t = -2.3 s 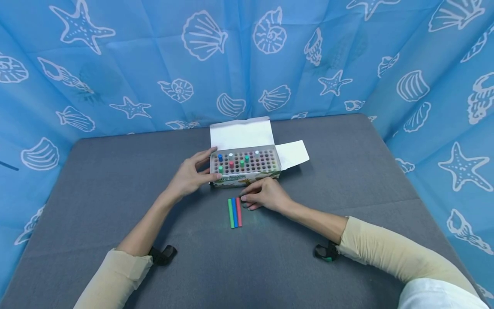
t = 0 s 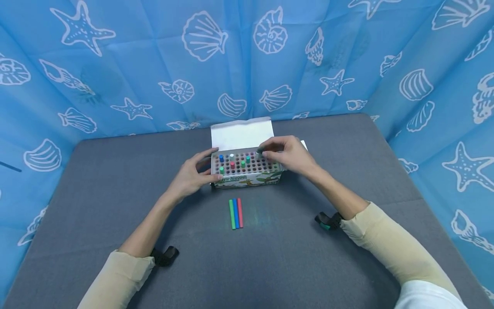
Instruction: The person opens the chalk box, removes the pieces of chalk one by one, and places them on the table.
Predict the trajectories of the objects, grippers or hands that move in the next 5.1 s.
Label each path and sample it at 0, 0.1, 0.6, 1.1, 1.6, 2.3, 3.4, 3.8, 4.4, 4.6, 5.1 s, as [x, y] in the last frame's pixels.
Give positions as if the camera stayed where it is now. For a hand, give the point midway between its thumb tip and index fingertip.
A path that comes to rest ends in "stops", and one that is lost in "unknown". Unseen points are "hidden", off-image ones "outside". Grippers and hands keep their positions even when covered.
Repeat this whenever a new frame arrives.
white chalk stick: [258, 154] [258, 154] [258, 154] [258, 155] [258, 155] [257, 154] [260, 168] [258, 179] [254, 197] [252, 201] [250, 208]
right hand: [266, 153] [266, 152] [266, 151] [262, 155] [263, 153] [261, 145] [265, 155] [262, 166] [257, 182] [255, 186] [252, 194]

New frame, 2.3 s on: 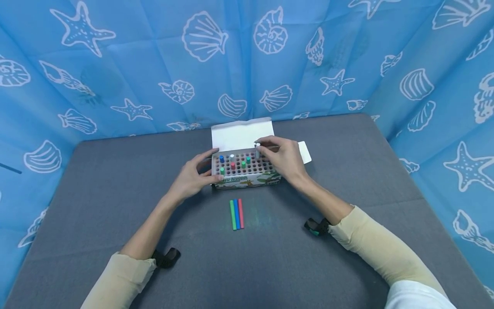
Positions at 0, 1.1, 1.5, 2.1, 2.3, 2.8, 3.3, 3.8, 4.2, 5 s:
white chalk stick: [257, 154] [260, 169] [258, 180] [255, 197] [253, 201] [251, 209] [249, 211] [245, 213] stops
right hand: [262, 146] [266, 155] [263, 167] [257, 183] [256, 187] [253, 194] [252, 198] [253, 198] [252, 199] [256, 180]

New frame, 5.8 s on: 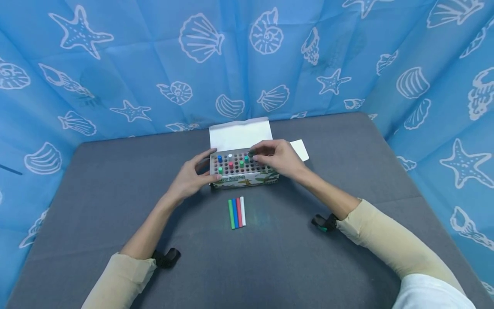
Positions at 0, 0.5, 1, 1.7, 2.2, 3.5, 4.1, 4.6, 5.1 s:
teal chalk stick: [246, 160] [246, 160] [247, 159] [248, 158] [248, 155] [254, 167] [255, 182] [256, 195] [254, 205]
right hand: [257, 156] [253, 157] [251, 160] [251, 157] [252, 151] [258, 153] [258, 168] [259, 179] [256, 191]

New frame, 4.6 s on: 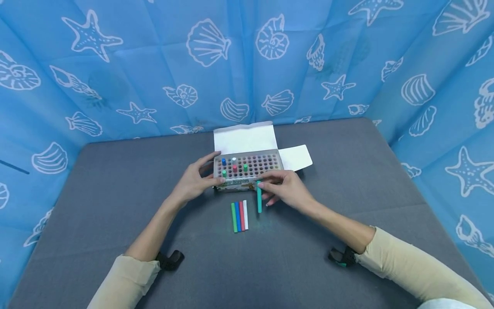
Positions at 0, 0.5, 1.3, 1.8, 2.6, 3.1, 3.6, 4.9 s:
teal chalk stick: [259, 198] [257, 209] [253, 214] stops
right hand: [263, 183] [260, 194] [257, 200] [258, 200] [257, 190] [257, 175] [254, 164] [250, 168]

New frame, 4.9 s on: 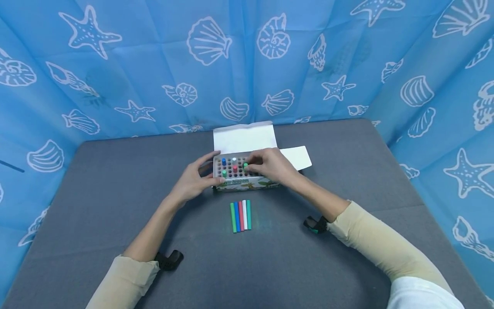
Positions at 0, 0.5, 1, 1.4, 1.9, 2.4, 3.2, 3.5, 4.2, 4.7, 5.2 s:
green chalk stick: [245, 167] [247, 163] [247, 161] [249, 158] [254, 167] [258, 182] [261, 201] [260, 207] [255, 214] stops
right hand: [250, 168] [251, 160] [253, 153] [256, 148] [259, 154] [261, 167] [265, 187] [263, 193] [261, 200] [261, 200] [258, 195]

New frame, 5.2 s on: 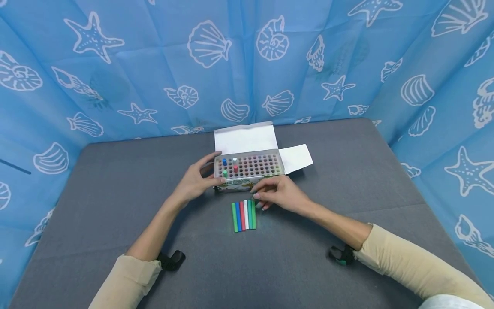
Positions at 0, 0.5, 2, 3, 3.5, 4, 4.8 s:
white chalk stick: [235, 160] [235, 160] [234, 160] [235, 159] [237, 154] [244, 157] [258, 186]
right hand: [258, 195] [258, 181] [241, 157] [239, 154] [244, 146] [249, 146] [262, 172]

